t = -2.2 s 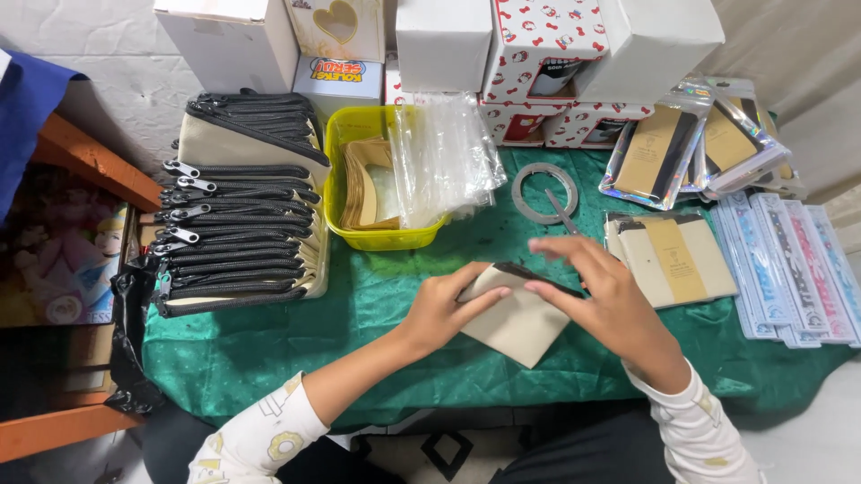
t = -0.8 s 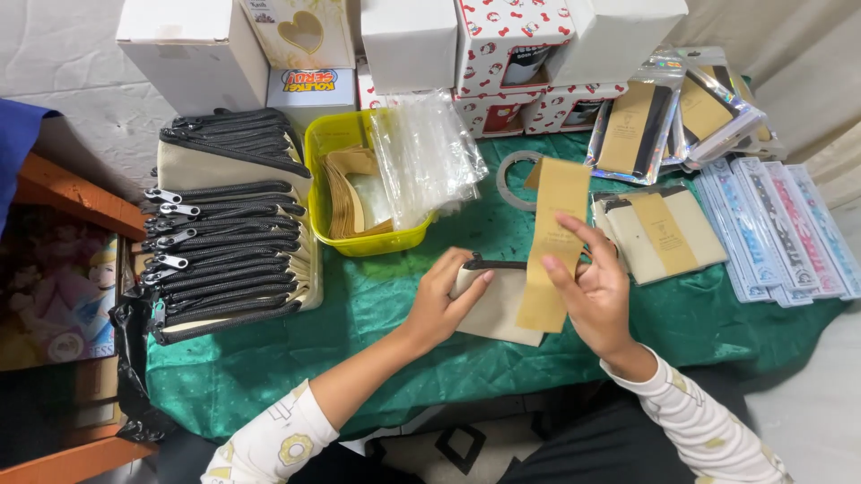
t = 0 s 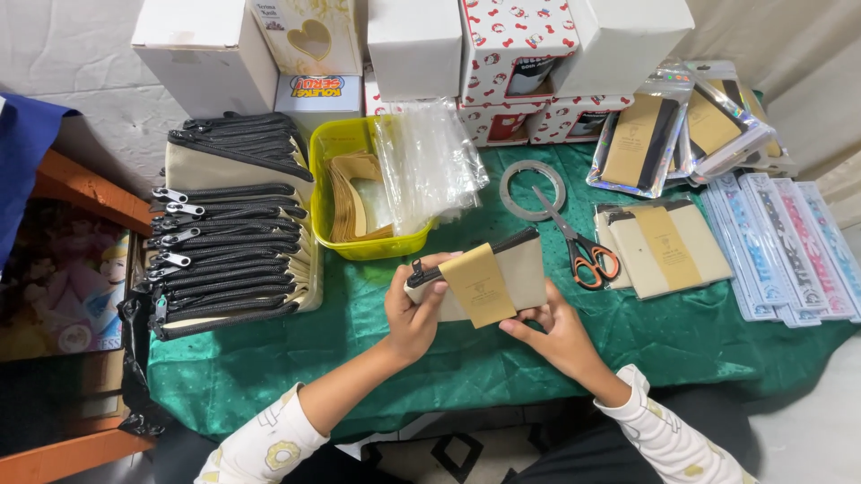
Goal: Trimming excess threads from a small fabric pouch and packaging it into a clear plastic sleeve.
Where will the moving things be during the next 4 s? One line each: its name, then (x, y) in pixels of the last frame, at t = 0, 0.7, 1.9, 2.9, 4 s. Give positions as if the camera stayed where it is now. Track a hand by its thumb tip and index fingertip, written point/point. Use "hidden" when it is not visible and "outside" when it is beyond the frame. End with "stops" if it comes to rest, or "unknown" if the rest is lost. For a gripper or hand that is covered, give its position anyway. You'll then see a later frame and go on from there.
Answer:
cream fabric pouch with black zipper: (482, 281) (489, 289) (503, 296) (525, 280) (567, 297)
kraft paper label band: (478, 284) (489, 289) (504, 295) (526, 290) (567, 297)
clear plastic sleeve: hidden hidden hidden (491, 266) (474, 324)
left hand: (445, 276)/(439, 281) (470, 265)/(464, 255) (394, 203)/(373, 180) (483, 295)/(498, 295) (489, 286)/(476, 293)
right hand: (503, 324)/(519, 289) (487, 309)/(498, 286) (502, 278)/(515, 271) (530, 257)/(537, 252) (565, 271)/(593, 272)

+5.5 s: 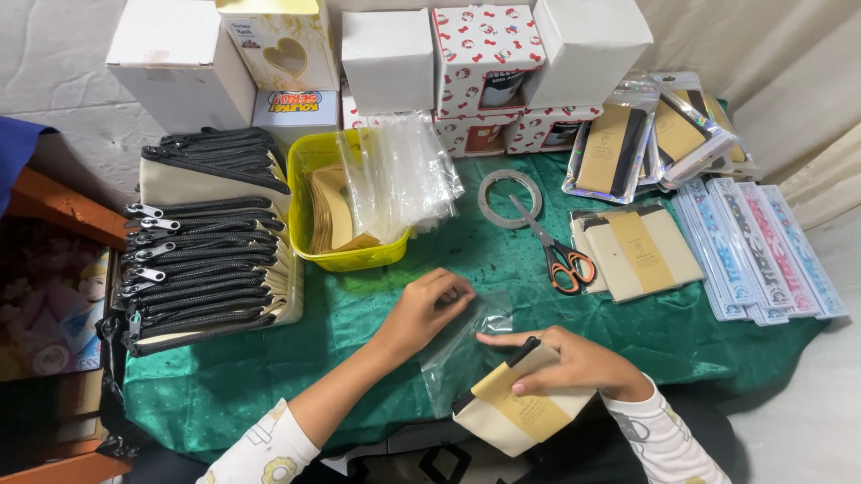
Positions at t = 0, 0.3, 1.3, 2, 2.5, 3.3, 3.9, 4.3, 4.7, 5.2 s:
cream fabric pouch with black zipper: (525, 399) (527, 406) (508, 369) (537, 298) (530, 289) (527, 312) (522, 342) (519, 332) (500, 357) (492, 351)
kraft paper label band: (526, 401) (527, 408) (516, 365) (540, 297) (531, 287) (528, 312) (523, 341) (520, 331) (502, 355) (497, 347)
clear plastic sleeve: (464, 350) (459, 348) (458, 374) (450, 368) (443, 371) (425, 367) (427, 380) (425, 371) (422, 388) (406, 372)
left hand: (469, 300)/(470, 296) (455, 273)/(449, 278) (481, 351)/(495, 301) (460, 303)/(479, 294) (466, 320)/(472, 308) (459, 315)/(461, 291) (461, 316)/(468, 308) (460, 299)/(465, 286) (469, 314)/(473, 306) (450, 279)/(478, 268)
right hand: (509, 390)/(476, 339) (506, 395)/(478, 360) (506, 353)/(501, 326) (545, 282)/(546, 271) (539, 275)/(537, 265) (533, 298)/(528, 281) (523, 327)/(520, 316) (513, 313)/(517, 304) (496, 335)/(500, 332) (492, 328)/(485, 314)

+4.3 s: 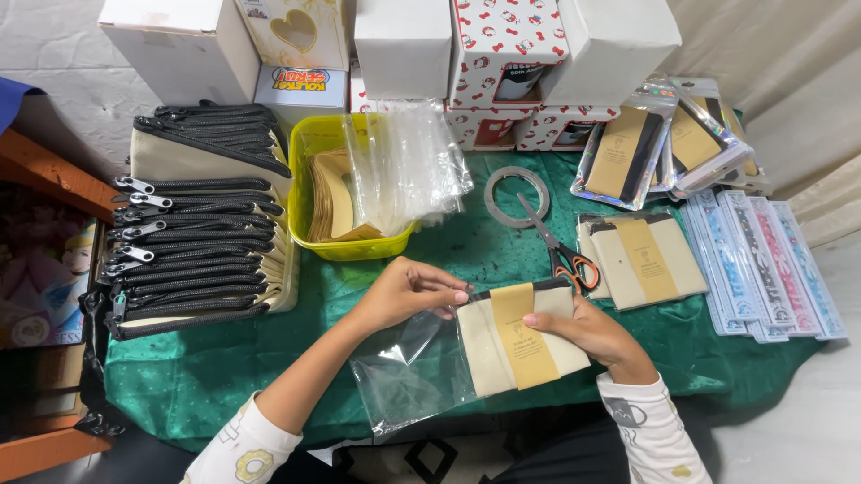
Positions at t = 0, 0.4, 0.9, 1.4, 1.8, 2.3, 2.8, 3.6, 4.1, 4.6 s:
cream fabric pouch with black zipper: (522, 337) (501, 361) (492, 355) (502, 302) (491, 311) (484, 329) (474, 293) (477, 293) (473, 297) (458, 303)
kraft paper label band: (523, 336) (502, 360) (497, 351) (509, 301) (497, 311) (487, 327) (484, 288) (490, 288) (485, 293) (465, 301)
clear plastic sleeve: (424, 372) (419, 389) (402, 371) (435, 277) (439, 303) (433, 328) (437, 305) (448, 302) (447, 304) (442, 310)
left hand: (465, 301)/(470, 287) (473, 316)/(476, 308) (456, 279)/(484, 269) (474, 303)/(492, 293) (484, 310)/(496, 295) (473, 311)/(482, 279) (472, 311)/(475, 264) (464, 277)/(474, 262) (467, 286)/(471, 265) (454, 262)/(475, 266)
right hand: (517, 318)/(521, 308) (498, 339)/(501, 336) (493, 331)/(487, 315) (516, 285)/(514, 275) (497, 294)/(501, 294) (486, 313)/(492, 292) (497, 303)/(509, 288) (509, 293)/(516, 290) stops

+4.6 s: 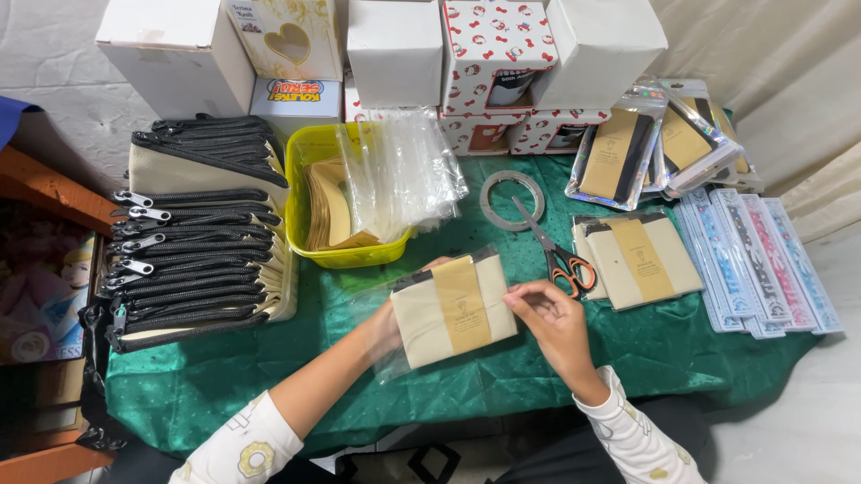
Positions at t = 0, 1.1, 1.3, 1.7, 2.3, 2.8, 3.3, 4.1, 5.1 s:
cream fabric pouch with black zipper: (455, 308) (478, 304) (480, 304) (482, 294) (489, 293) (495, 301) (483, 326) (475, 334) (504, 300)
kraft paper label band: (461, 305) (481, 302) (483, 303) (482, 294) (487, 295) (489, 308) (483, 327) (475, 332) (502, 288)
clear plastic sleeve: (439, 315) (484, 301) (485, 301) (487, 289) (493, 281) (498, 289) (487, 312) (475, 332) (504, 305)
left hand: (449, 267)/(470, 271) (433, 243)/(480, 280) (437, 247)/(480, 282) (431, 282)/(459, 283) (454, 268)/(468, 248) (451, 285)/(435, 239) (453, 272)/(448, 233) (459, 273)/(465, 261) (465, 329)/(477, 355)
right hand: (507, 298)/(510, 295) (522, 299)/(528, 272) (524, 295)/(527, 267) (543, 287)/(563, 243) (532, 282)/(579, 241) (537, 305)/(540, 293) (539, 293)/(564, 237) (521, 307)/(514, 322) (554, 330)/(553, 343)

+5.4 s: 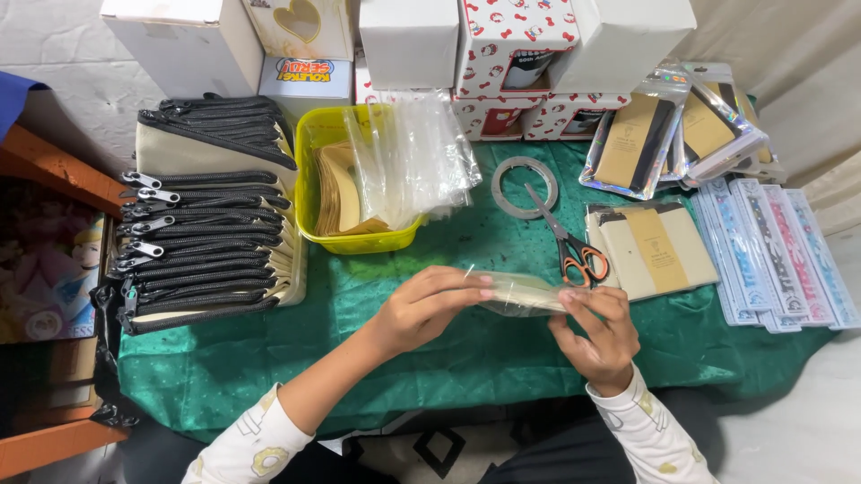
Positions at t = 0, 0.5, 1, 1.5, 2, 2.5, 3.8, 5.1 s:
cream fabric pouch with black zipper: (519, 293) (520, 291) (515, 296) (504, 309) (506, 305) (502, 304) (726, 229) (682, 238)
kraft paper label band: (514, 279) (512, 280) (511, 281) (502, 295) (505, 295) (503, 293) (715, 226) (683, 234)
clear plastic sleeve: (519, 293) (520, 287) (515, 296) (504, 309) (506, 305) (502, 304) (726, 229) (682, 238)
left hand: (473, 293)/(492, 297) (487, 297)/(486, 281) (482, 304)/(472, 303) (496, 328)/(497, 322) (498, 331)/(495, 322) (489, 312)/(466, 311) (495, 316)/(488, 307) (495, 321)/(489, 317)
right hand: (556, 298)/(561, 295) (548, 308)/(568, 294) (543, 311)/(563, 316) (508, 345)/(541, 345) (511, 339)/(542, 348) (517, 329)/(546, 352) (755, 254)/(761, 287) (616, 270)/(624, 267)

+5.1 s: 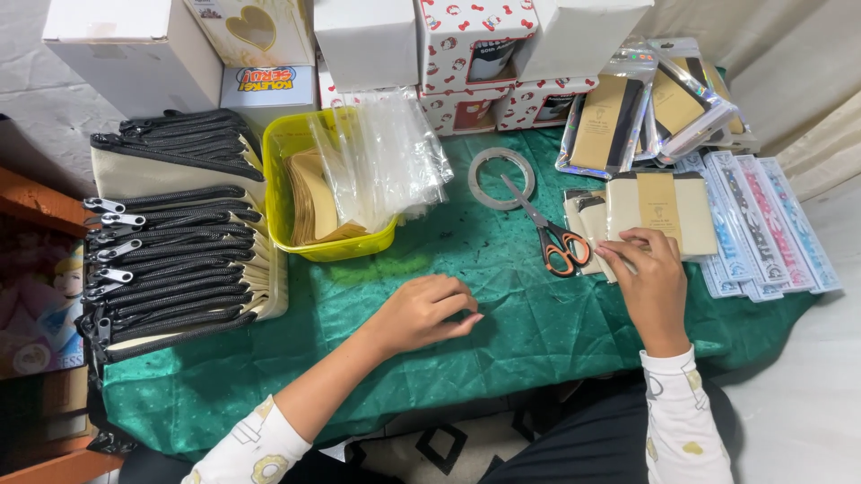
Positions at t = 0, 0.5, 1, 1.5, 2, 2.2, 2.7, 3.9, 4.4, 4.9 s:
cream fabric pouch with black zipper: (174, 172) (174, 172) (174, 172) (174, 172) (158, 154) (362, 201) (481, 274) (460, 254) (474, 260) (481, 251)
left hand: (478, 314)/(473, 311) (478, 313)/(471, 311) (475, 313)/(464, 312) (469, 308)/(450, 307) (465, 307)/(445, 302) (457, 297)/(446, 297) (466, 301)/(464, 296) (446, 285)/(443, 292) (445, 280)/(433, 258) (438, 264)/(444, 256)
right hand: (597, 252)/(605, 249) (627, 230)/(627, 234) (539, 249)/(517, 244) (358, 262)/(353, 248) (231, 145)/(219, 140) (441, 166)/(418, 164) (533, 262)/(517, 257) (532, 256)/(540, 276) (535, 285)/(542, 299) (512, 307)/(527, 310)

